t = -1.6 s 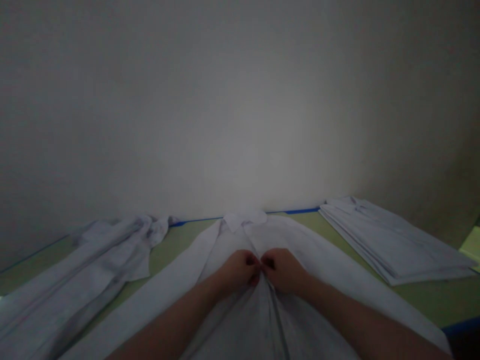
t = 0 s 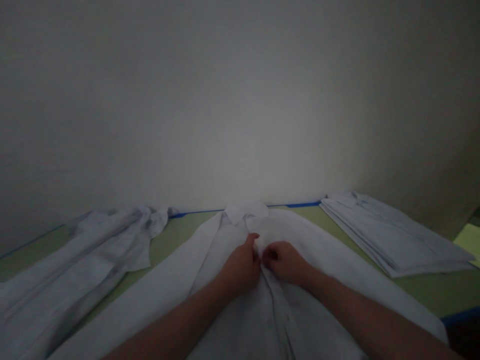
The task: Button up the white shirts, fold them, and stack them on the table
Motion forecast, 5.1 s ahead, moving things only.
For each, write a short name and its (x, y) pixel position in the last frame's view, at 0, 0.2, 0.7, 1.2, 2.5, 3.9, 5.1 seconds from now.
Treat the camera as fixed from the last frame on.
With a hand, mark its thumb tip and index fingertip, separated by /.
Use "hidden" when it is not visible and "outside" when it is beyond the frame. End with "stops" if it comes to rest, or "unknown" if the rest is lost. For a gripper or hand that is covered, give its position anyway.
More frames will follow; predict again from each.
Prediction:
white long-sleeved shirt: (261, 295) (262, 298) (267, 300) (268, 286) (277, 296) (274, 291) (278, 298)
left hand: (257, 259)/(261, 244) (259, 266)/(263, 258) (265, 278)/(261, 247) (259, 247)/(253, 230) (274, 273)/(273, 274) (273, 280)/(270, 269) (278, 285)/(281, 279)
right hand: (267, 262)/(266, 264) (272, 269)/(264, 268) (279, 298)/(273, 264) (269, 247)/(266, 231) (288, 269)/(286, 270) (283, 275)/(281, 288) (290, 285)/(284, 288)

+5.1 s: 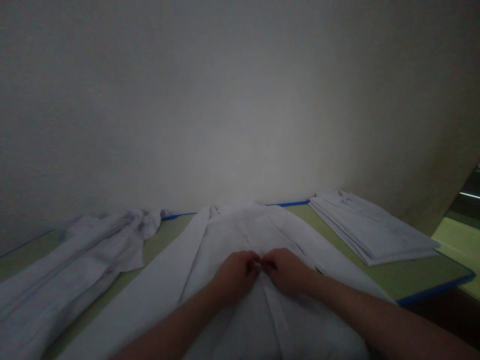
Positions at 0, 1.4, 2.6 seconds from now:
white long-sleeved shirt: (257, 280) (266, 288) (269, 278)
left hand: (257, 268)/(261, 264) (272, 330)/(276, 339) (282, 323)/(287, 327)
right hand: (269, 268)/(264, 271) (297, 326)/(298, 333) (300, 330)/(294, 335)

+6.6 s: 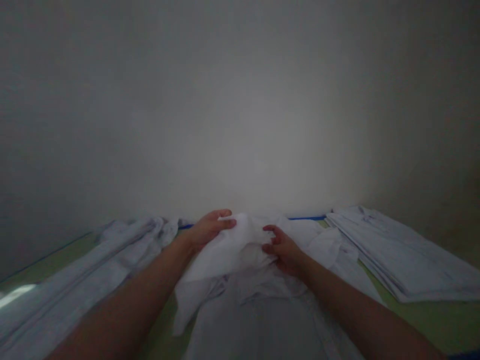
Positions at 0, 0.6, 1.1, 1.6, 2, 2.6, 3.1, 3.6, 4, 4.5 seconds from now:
white long-sleeved shirt: (263, 300) (269, 287) (268, 292) (269, 295) (269, 298) (270, 298) (272, 299) stops
left hand: (234, 223)/(229, 225) (264, 243)/(265, 239) (263, 240)/(261, 249) (266, 243)/(270, 246) (265, 241)/(267, 246) (265, 245)/(264, 250) (264, 248)/(264, 255) (265, 248)/(265, 254) (265, 252)/(269, 254) (266, 253)/(271, 256)
right hand: (264, 246)/(264, 229) (272, 246)/(273, 236) (266, 249)/(266, 249) (268, 246)/(274, 242) (272, 246)/(269, 237) (271, 248)/(269, 247) (272, 249)/(270, 249) (270, 250)/(269, 251) (271, 254)/(270, 258) (272, 255)/(272, 261)

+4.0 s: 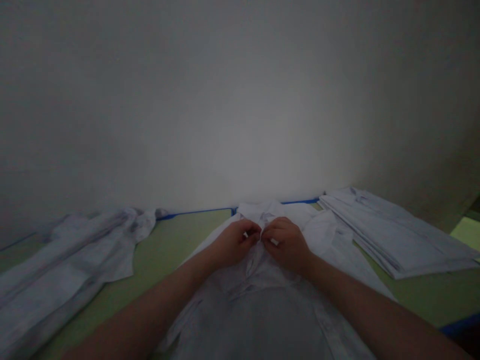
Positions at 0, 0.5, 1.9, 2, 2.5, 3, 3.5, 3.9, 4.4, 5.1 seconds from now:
white long-sleeved shirt: (267, 292) (267, 293) (270, 289) (270, 290) (269, 288) (269, 287) (269, 283) stops
left hand: (257, 238)/(261, 240) (258, 239)/(264, 242) (268, 244)/(261, 235) (262, 233)/(256, 230) (230, 194)/(226, 208) (277, 238)/(275, 226) (260, 228)/(256, 224) (258, 229)/(251, 231) (263, 231)/(260, 222) (258, 228)/(256, 226)
right hand: (264, 240)/(263, 244) (265, 241)/(265, 248) (267, 234)/(268, 226) (265, 234)/(269, 225) (260, 238)/(262, 243) (294, 199)/(291, 201) (265, 229)/(262, 235) (264, 231)/(263, 231) stops

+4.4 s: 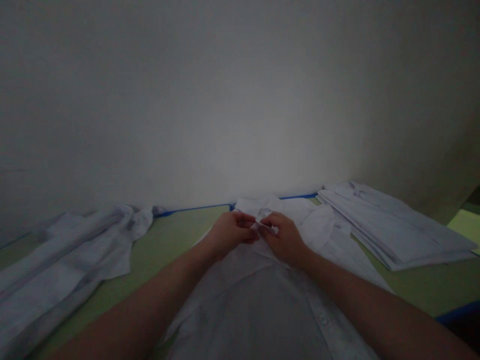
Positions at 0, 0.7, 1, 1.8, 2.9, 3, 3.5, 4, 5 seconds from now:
left hand: (260, 234)/(257, 224) (255, 231)/(253, 229) (256, 232)/(254, 232) (255, 233)/(259, 234) (256, 233)/(253, 236) (256, 233)/(254, 236) (250, 241)/(250, 221) (235, 231)/(234, 222) (200, 266)/(206, 266)
right hand: (262, 229)/(260, 231) (264, 233)/(258, 232) (263, 237)/(260, 239) (260, 236)/(260, 237) (264, 231)/(265, 233) (264, 232)/(268, 235) (259, 241)/(257, 242) (256, 244)/(247, 237) (277, 218)/(274, 215)

